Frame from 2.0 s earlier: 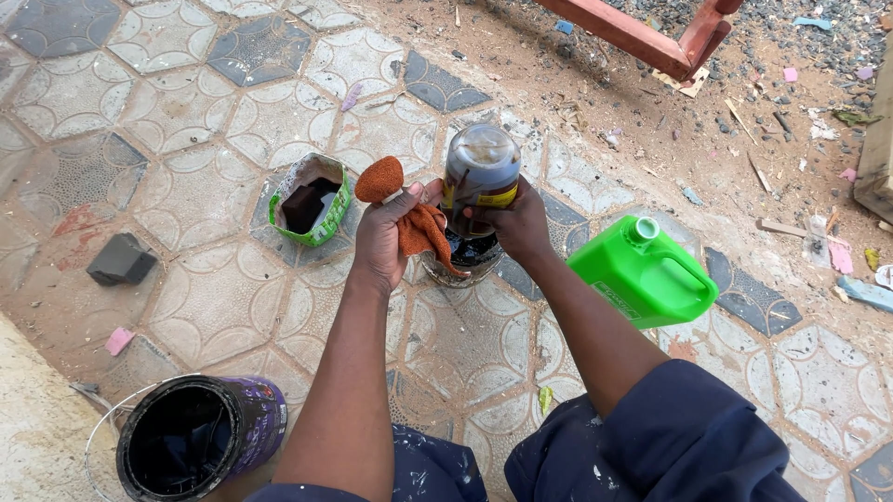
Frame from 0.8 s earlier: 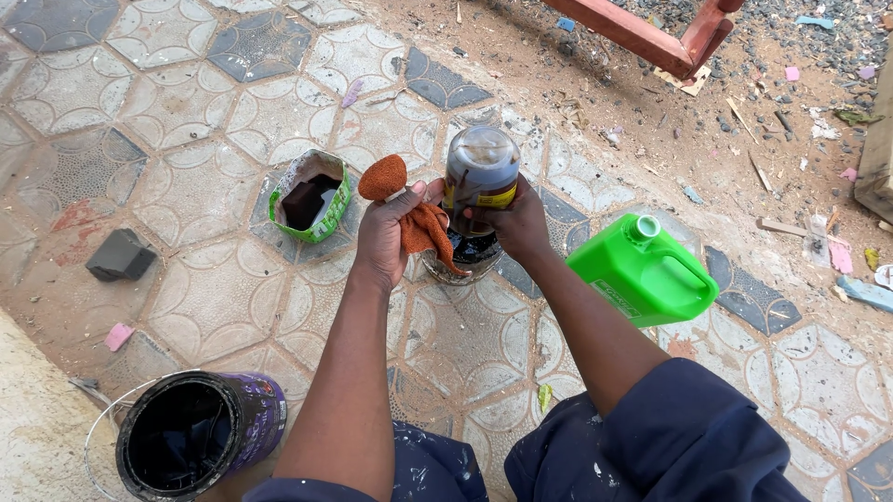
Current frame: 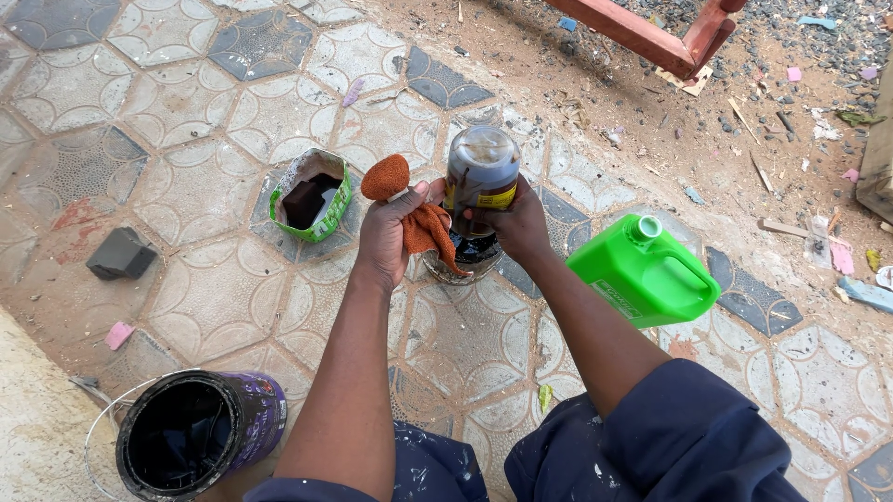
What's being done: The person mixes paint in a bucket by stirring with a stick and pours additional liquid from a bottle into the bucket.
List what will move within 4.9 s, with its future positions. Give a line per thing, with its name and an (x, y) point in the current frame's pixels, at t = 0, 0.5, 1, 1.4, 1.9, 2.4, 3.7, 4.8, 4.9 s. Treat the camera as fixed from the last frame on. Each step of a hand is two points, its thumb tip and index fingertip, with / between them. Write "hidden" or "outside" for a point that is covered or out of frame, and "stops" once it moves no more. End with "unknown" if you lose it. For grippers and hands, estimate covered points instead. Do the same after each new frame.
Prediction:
plastic bottle with yellow label: (480, 177) (480, 178) (456, 174) (459, 185) (464, 194) (462, 198) (484, 177) stops
orange cloth: (414, 218) (415, 218) (406, 213) (405, 213) (408, 213) (412, 217) (413, 230) (417, 240) (418, 240)
left hand: (425, 187)/(426, 196) (426, 188)/(428, 193) (410, 179)/(412, 176) (403, 180)/(402, 177) (408, 181)/(405, 182) (410, 187)/(404, 185) (421, 207)/(409, 211) (431, 220)/(418, 218) (431, 220)/(417, 218)
right hand: (465, 218)/(488, 183) (463, 217)/(487, 182) (462, 236)/(460, 174) (460, 244)/(471, 172) (459, 250)/(474, 176) (459, 239)/(475, 177) (455, 210)/(492, 164) (460, 206)/(497, 159) (460, 204)/(499, 160)

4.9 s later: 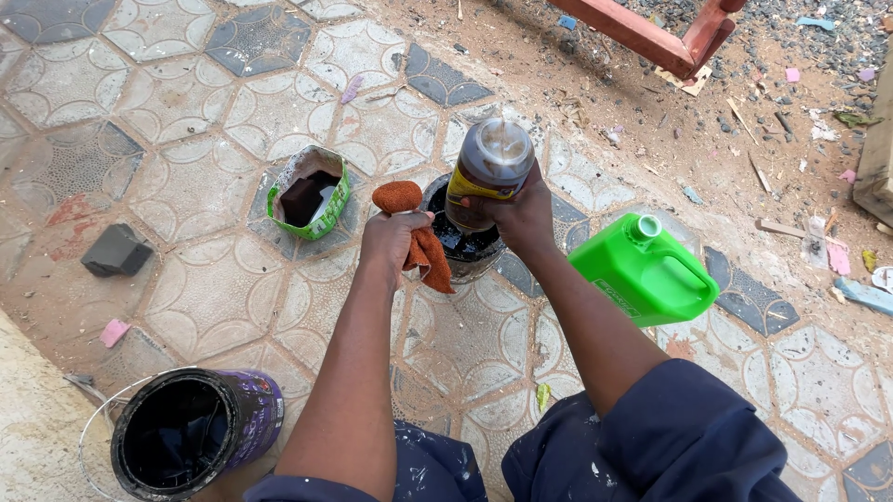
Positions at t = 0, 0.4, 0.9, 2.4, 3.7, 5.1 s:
right hand: (460, 200)/(500, 156) (454, 218)/(493, 172) (452, 204)/(501, 165) (467, 208)/(508, 166) (458, 207)/(504, 167) (457, 213)/(499, 169)

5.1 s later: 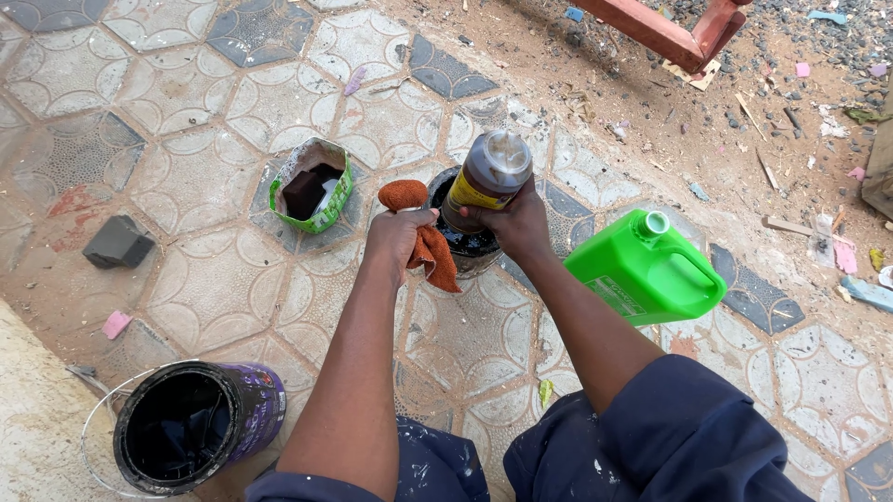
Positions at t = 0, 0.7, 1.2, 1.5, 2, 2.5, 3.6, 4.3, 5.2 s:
plastic bottle with yellow label: (487, 179) (489, 184) (494, 185) (497, 183) (509, 176) (492, 172) stops
right hand: (461, 210)/(505, 166) (463, 210)/(508, 175) (467, 210)/(510, 180) (468, 207)/(511, 177) (484, 198)/(528, 171) (459, 200)/(506, 162) (474, 203)/(520, 163) (472, 207)/(515, 160) (471, 204)/(513, 158)

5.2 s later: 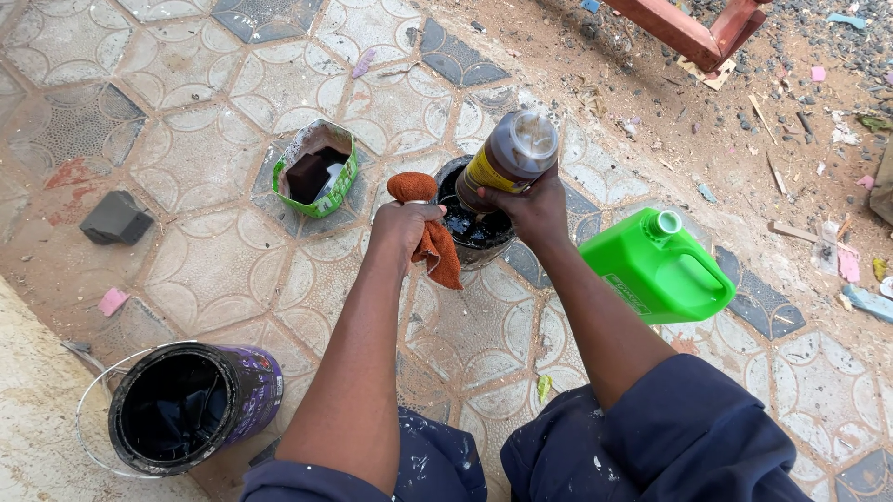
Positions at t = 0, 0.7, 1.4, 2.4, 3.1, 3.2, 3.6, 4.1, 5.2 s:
plastic bottle with yellow label: (508, 162) (516, 136) (567, 104) (520, 145) (559, 133) (571, 131) (582, 127) stops
left hand: (450, 214)/(430, 212) (446, 217)/(429, 219) (441, 219)/(427, 222) (419, 232)/(411, 230) (434, 234)/(411, 228) stops
right hand: (481, 196)/(527, 150) (483, 170)/(536, 122) (522, 152)/(587, 90) (485, 180)/(536, 130) (537, 148)/(584, 120) (547, 145)/(592, 121) (560, 142)/(610, 112) stops

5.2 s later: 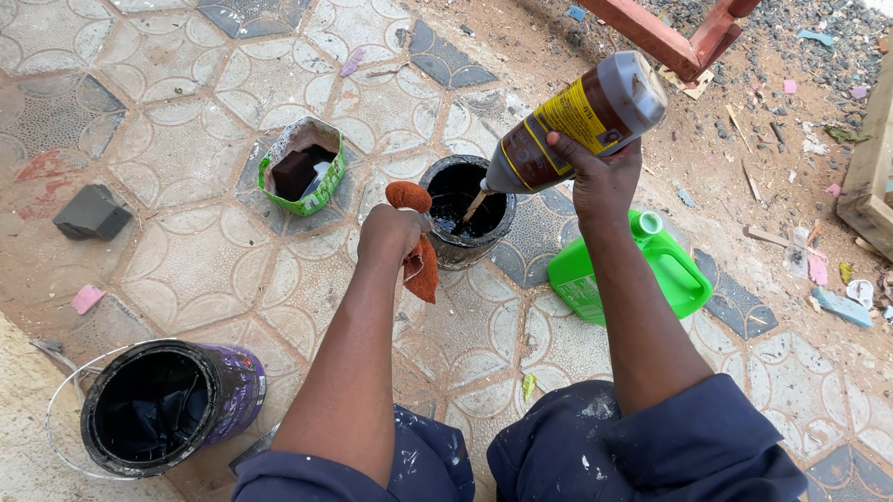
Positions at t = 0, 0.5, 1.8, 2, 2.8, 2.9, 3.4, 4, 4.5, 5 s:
plastic bottle with yellow label: (573, 125) (567, 130) (546, 144) (547, 144) (548, 141) (549, 142) (547, 138) (545, 140) stops
right hand: (548, 140)/(600, 114) (537, 147)/(592, 114) (520, 160)/(567, 132) (519, 161)/(566, 130) (518, 161)/(563, 129) (517, 162)/(562, 130) (515, 161)/(565, 123) (515, 163)/(564, 122) (513, 165)/(559, 133) (513, 166)/(560, 133)

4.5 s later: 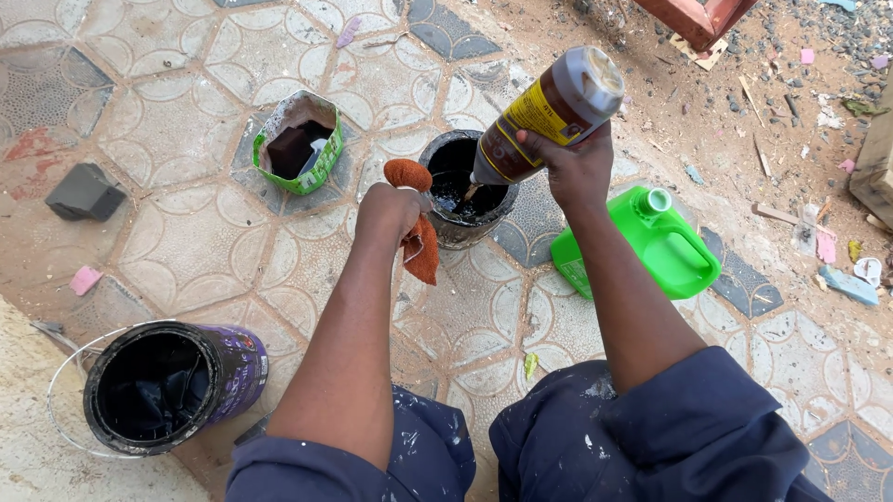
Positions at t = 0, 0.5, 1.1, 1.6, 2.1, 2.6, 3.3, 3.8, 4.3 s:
left hand: (427, 211)/(404, 204) (427, 211)/(408, 204) (426, 216)/(411, 205) (429, 209)/(411, 204) (442, 221)/(424, 205) (436, 216)/(421, 201) (433, 210)/(411, 196) stops

